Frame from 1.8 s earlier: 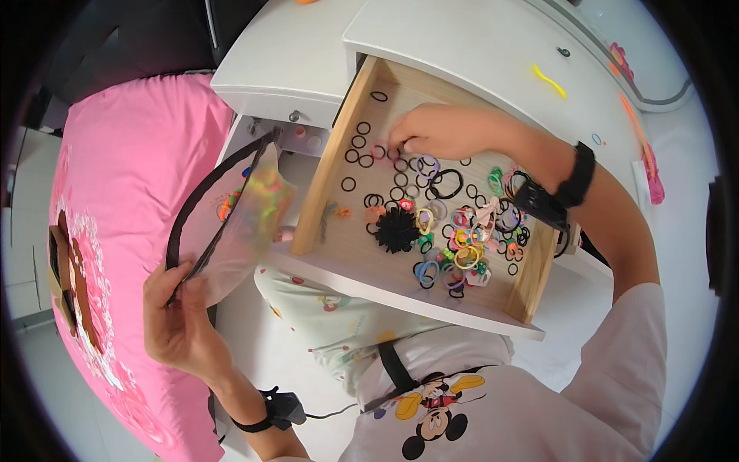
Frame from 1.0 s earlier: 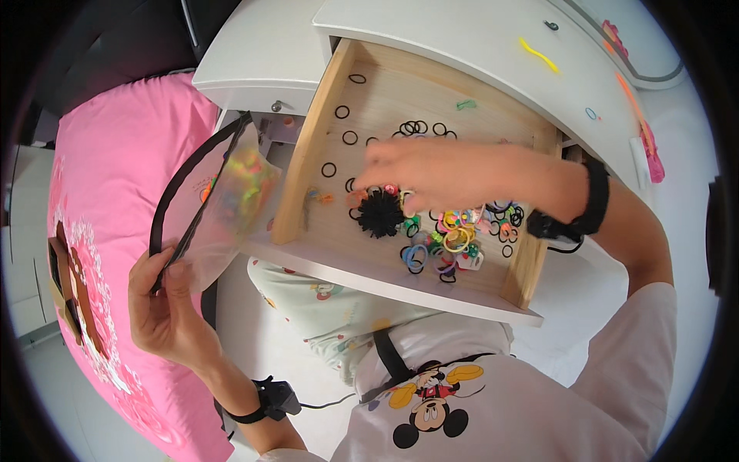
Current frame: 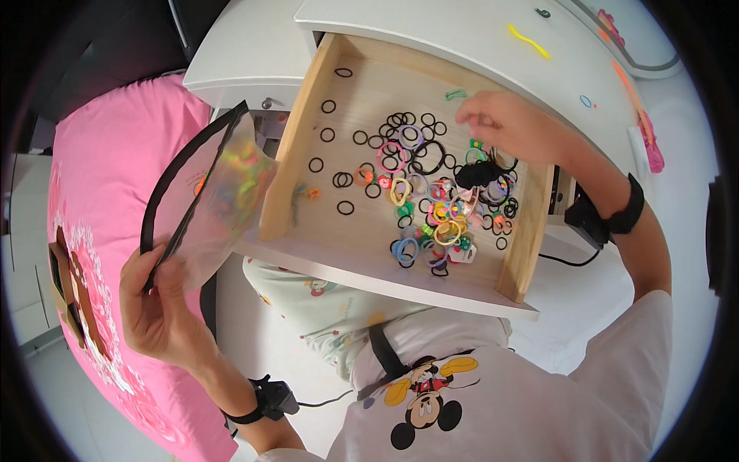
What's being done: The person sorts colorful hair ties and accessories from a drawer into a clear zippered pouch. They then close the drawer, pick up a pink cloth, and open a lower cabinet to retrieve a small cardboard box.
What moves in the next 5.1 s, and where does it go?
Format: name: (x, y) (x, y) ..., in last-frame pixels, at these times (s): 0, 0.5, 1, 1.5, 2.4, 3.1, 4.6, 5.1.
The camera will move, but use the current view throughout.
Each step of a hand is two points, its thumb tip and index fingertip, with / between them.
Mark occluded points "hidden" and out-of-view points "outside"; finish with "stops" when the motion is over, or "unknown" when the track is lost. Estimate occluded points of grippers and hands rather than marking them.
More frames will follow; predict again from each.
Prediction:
clear pouch with black zipper: (210, 194) (218, 191) (214, 196) (217, 197) (223, 197) (219, 197) (260, 177) (256, 175)
pale yellow hair tie: (400, 191) (398, 194) (431, 181) stops
left hand: (164, 258)/(155, 251) (170, 253)/(161, 247) (170, 259)/(157, 248) (169, 259)/(161, 252) (178, 256)/(164, 243) (176, 259)/(161, 247) (202, 234)/(191, 222) (195, 232)/(183, 220)
right hand: (474, 131)/(469, 127) (410, 189)/(409, 183) (447, 137)/(429, 125) (458, 161)/(436, 138) (398, 191)/(399, 179) (422, 197)/(429, 186) (462, 217)/(454, 212) (468, 213)/(463, 206)

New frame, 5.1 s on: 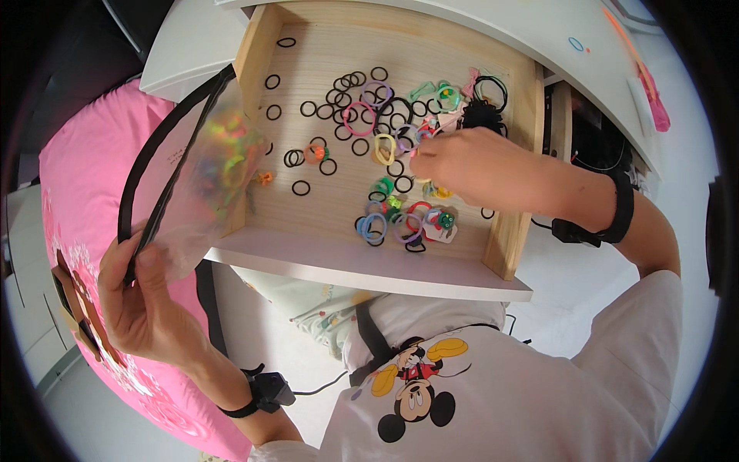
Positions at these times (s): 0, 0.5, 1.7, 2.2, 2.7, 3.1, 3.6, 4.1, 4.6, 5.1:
clear pouch with black zipper: (192, 176) (194, 169) (143, 214) (141, 216) (141, 228) (137, 229) (136, 226) (133, 215) (148, 209) (258, 197)
bunch of assorted hair ties: (418, 167) (424, 162) (397, 194) (397, 194) (391, 196) (392, 202) (403, 217) (419, 190) (416, 201) (435, 223)
left hand: (141, 248)/(131, 238) (136, 247)/(126, 235) (136, 277)/(126, 272) (134, 275)/(126, 268) (137, 282)/(128, 277) (135, 286)/(125, 279) (133, 281)/(123, 277) (127, 280)/(118, 273) (137, 269)/(125, 262) (202, 250)/(191, 244)
right hand: (445, 178)/(437, 171) (473, 135)/(453, 98) (347, 104)/(322, 92) (318, 77)/(296, 52) (336, 132)/(306, 128) (336, 164)/(308, 174) (362, 212)/(340, 220) (392, 76)/(367, 66) (357, 154)/(334, 160) (318, 150)/(283, 122)

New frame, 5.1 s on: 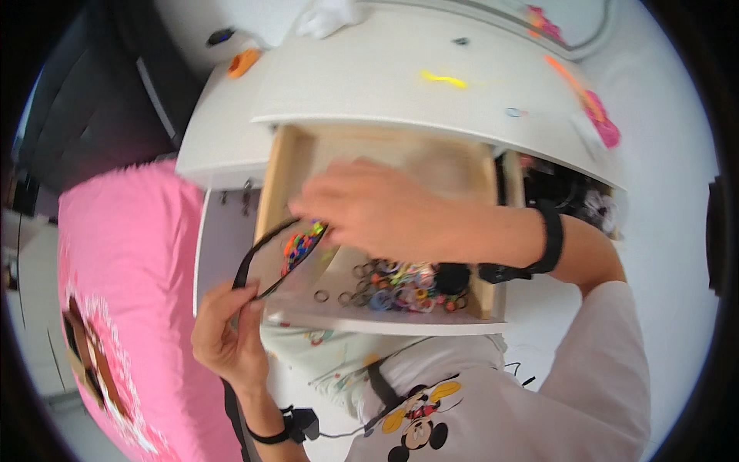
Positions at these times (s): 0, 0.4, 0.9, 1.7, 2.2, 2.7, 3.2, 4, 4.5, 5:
clear pouch with black zipper: (294, 263) (384, 262) (422, 282) (366, 244) (384, 235) stops
clear bag of colorful rubber bands: hidden hidden hidden (529, 173) (529, 173) (529, 173) (521, 261) (499, 344) (479, 339) (472, 327)
narrow wooden drawer with white front: (563, 196) (563, 196) (563, 196) (576, 206) (564, 224) (567, 280) (552, 326) stops
left hand: (251, 298)/(246, 290) (305, 268)/(301, 260) (374, 258)/(382, 250) (299, 216)/(298, 213) (382, 385)/(387, 373) (395, 340)/(399, 321) (418, 374)/(429, 347) (476, 366)/(476, 352) (469, 358)/(483, 360) (443, 340)/(439, 340)
right hand: (333, 234)/(311, 216) (412, 239)/(413, 224) (414, 264)/(423, 251) (530, 246)/(533, 219) (550, 280)/(558, 269) (540, 353)/(547, 343) (538, 301)/(556, 285) (558, 367)/(563, 363) (487, 377)/(499, 359) (539, 338)/(548, 338)

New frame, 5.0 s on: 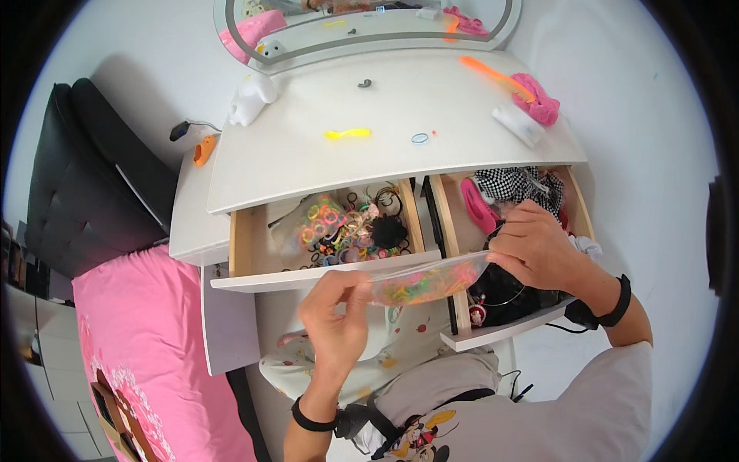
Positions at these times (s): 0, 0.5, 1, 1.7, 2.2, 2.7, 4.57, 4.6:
clear bag of colorful rubber bands: (427, 283) (430, 281) (431, 281) (441, 265) (465, 273) (462, 271) (468, 329) (468, 330)
left hand: (370, 279)/(369, 283) (394, 276)/(392, 278) (394, 278)/(392, 279) (416, 292)/(429, 275) (436, 292)/(431, 274) (432, 287)/(428, 272) (470, 314)/(462, 306) (469, 314)/(462, 309)
right hand: (492, 258)/(501, 253) (475, 276)/(472, 260) (470, 278)/(465, 258) (465, 299)/(462, 285) (447, 148)/(448, 143) (428, 138)/(427, 135) (476, 316)/(479, 310) (476, 319)/(479, 312)

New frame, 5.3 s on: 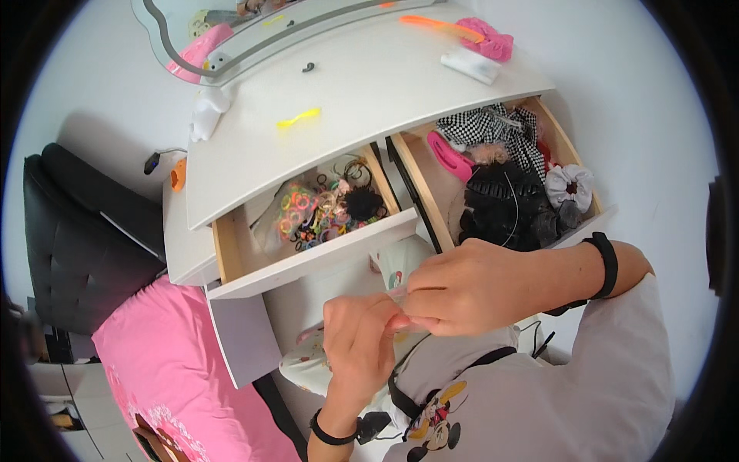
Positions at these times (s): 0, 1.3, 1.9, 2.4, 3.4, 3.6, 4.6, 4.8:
clear bag of colorful rubber bands: (403, 320) (485, 197) (444, 176) (438, 177) hidden hidden hidden hidden
wide wooden drawer with white front: (307, 217) (307, 217) (307, 217) (307, 217) (302, 218) (299, 208) (288, 198) (288, 198)
narrow wooden drawer with white front: (499, 185) (499, 185) (499, 185) (499, 185) (487, 145) (445, 148) stops
pink cloth: (485, 39) (485, 39) (485, 39) (485, 39) (485, 39) (485, 39) outside (392, 47)
left hand: (404, 313)/(397, 307) (346, 320)/(338, 315) (362, 325)/(356, 320) (352, 301)/(334, 281) (332, 261)/(317, 243) (327, 232)/(307, 210) (355, 275)/(350, 249) (332, 295)/(326, 245)
right hand: (423, 321)/(435, 308) (495, 175)/(500, 171) (452, 161)/(456, 145) (529, 284)/(491, 226) (449, 161)/(450, 120) (486, 110)/(491, 82) unknown

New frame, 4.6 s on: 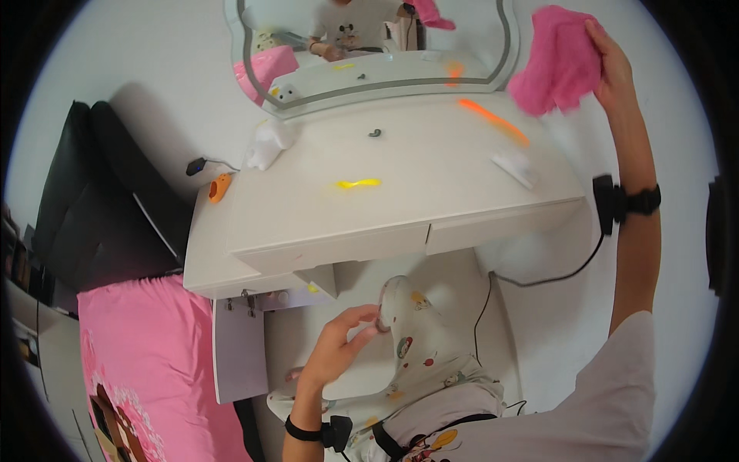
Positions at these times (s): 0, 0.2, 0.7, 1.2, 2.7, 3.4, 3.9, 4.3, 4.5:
pink cloth: (558, 64) (463, 159) (265, 399) (338, 348) (349, 199) (187, 198) (184, 244) (208, 260) (234, 291)
left hand: (377, 330)/(377, 307) (365, 345)/(365, 301) (306, 388)/(287, 366) (298, 375)/(303, 364) (240, 341)/(232, 338) (160, 350)/(163, 346) (158, 350)/(161, 346) (182, 343)/(183, 338) (208, 336)/(209, 331)
right hand: (588, 23)/(574, 18) (477, 87)/(456, 73) (300, 371)/(286, 356) (334, 327)/(322, 319) (363, 201)/(350, 178) (237, 226)/(230, 176) (212, 244)/(234, 209) (239, 282)/(241, 259) (254, 310)/(255, 305)

